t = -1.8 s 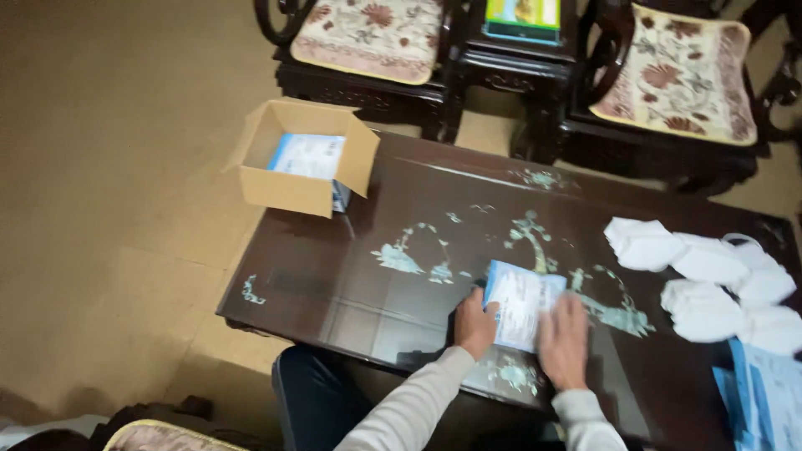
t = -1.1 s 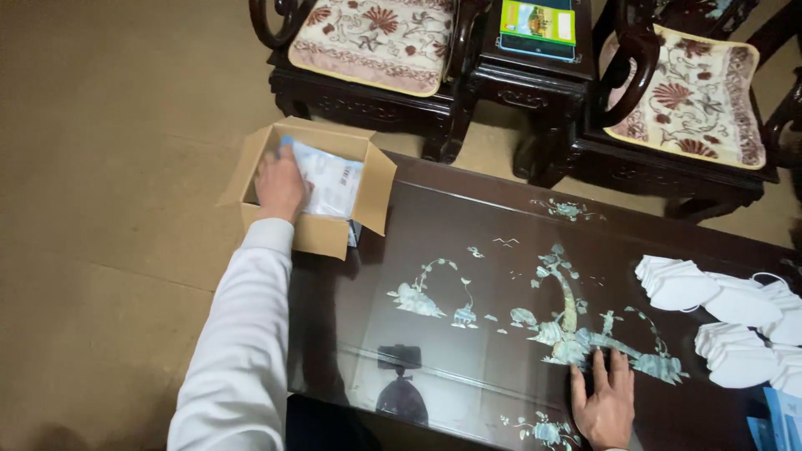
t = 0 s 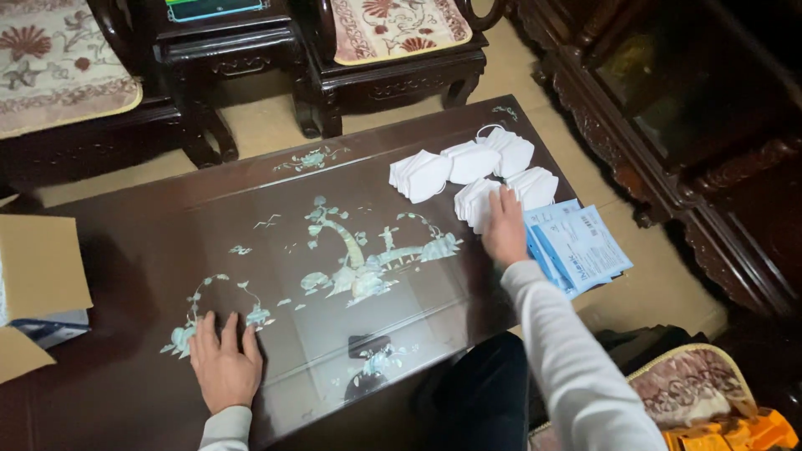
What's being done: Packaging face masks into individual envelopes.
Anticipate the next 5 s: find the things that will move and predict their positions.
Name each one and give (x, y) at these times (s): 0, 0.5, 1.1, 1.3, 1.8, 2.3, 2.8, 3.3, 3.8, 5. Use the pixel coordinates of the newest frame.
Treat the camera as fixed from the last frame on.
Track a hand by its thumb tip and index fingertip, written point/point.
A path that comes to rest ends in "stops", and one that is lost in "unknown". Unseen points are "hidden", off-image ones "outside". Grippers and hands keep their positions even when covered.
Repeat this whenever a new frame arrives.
stack of white face masks: (479, 204) (449, 233) (443, 256) (366, 286) (151, 333) (130, 354) (124, 365) stops
white folded face mask: hidden hidden hidden hidden hidden hidden (306, 300) (308, 297) (322, 323) (309, 310)
left hand: (250, 329)/(233, 316) (248, 327)/(234, 316) (243, 332)/(230, 319) (339, 319)/(308, 307) (146, 351)/(133, 353) (109, 381)/(105, 379) (296, 303)/(297, 302) (313, 311)/(313, 310) (311, 320)/(313, 313) (308, 309)/(302, 305)
right hand: (493, 221)/(492, 192) (452, 237)/(464, 224) (446, 260)/(461, 247) (354, 288)/(361, 277) (370, 300)/(383, 272) (368, 299)/(383, 270) (323, 309)/(323, 311) (319, 311)/(321, 309) (333, 300)/(324, 303) (563, 284)/(563, 271)

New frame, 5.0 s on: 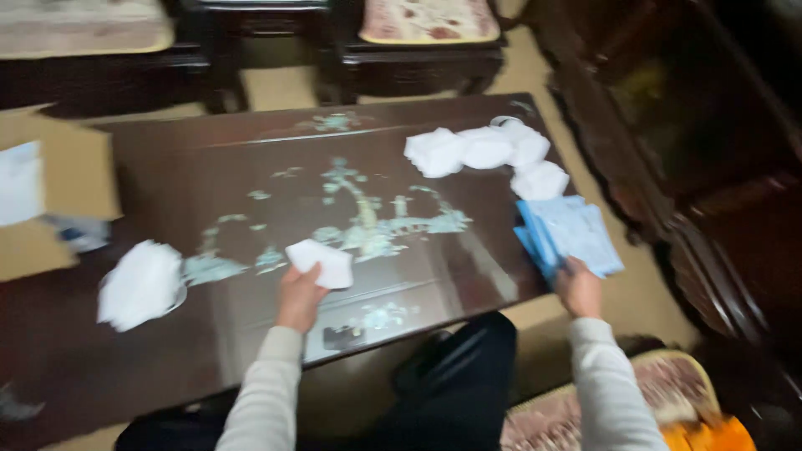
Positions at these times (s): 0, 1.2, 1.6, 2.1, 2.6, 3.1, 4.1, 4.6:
white folded face mask: (321, 263) (328, 266) (345, 275) (344, 280) hidden hidden hidden hidden
blue and white mask envelope: (579, 241) (411, 244) (371, 249) (366, 254) (342, 265) (346, 260) (371, 251) (437, 232)
left hand: (321, 261)/(314, 258) (322, 259)/(322, 258) (338, 273)/(338, 273) (344, 277)/(345, 278) (339, 258)/(334, 265) (340, 265)/(334, 262) (294, 277)/(291, 273) (129, 299)/(103, 296)
right hand: (559, 272)/(561, 261) (386, 260)/(392, 256) (366, 264)/(367, 266) (356, 276)/(359, 279) (347, 262)/(350, 237) (346, 265)/(349, 237) (367, 257)/(371, 235) (426, 237)/(430, 219)

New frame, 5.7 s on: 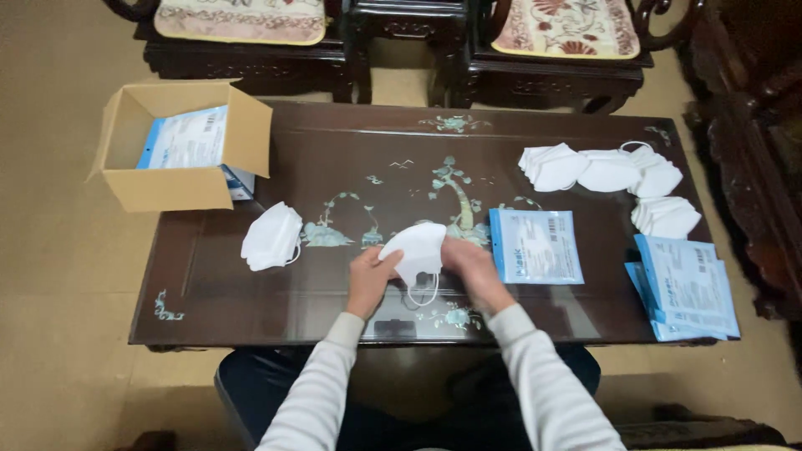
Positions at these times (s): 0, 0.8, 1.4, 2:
white folded face mask: (415, 249) (419, 238) (415, 272) (411, 262)
left hand: (404, 253)/(396, 253) (414, 254)/(413, 255) (402, 252)/(406, 247) (412, 251)/(406, 249)
right hand: (442, 253)/(441, 241) (423, 254)/(422, 255) (431, 264)/(429, 256) (508, 243)/(518, 233)

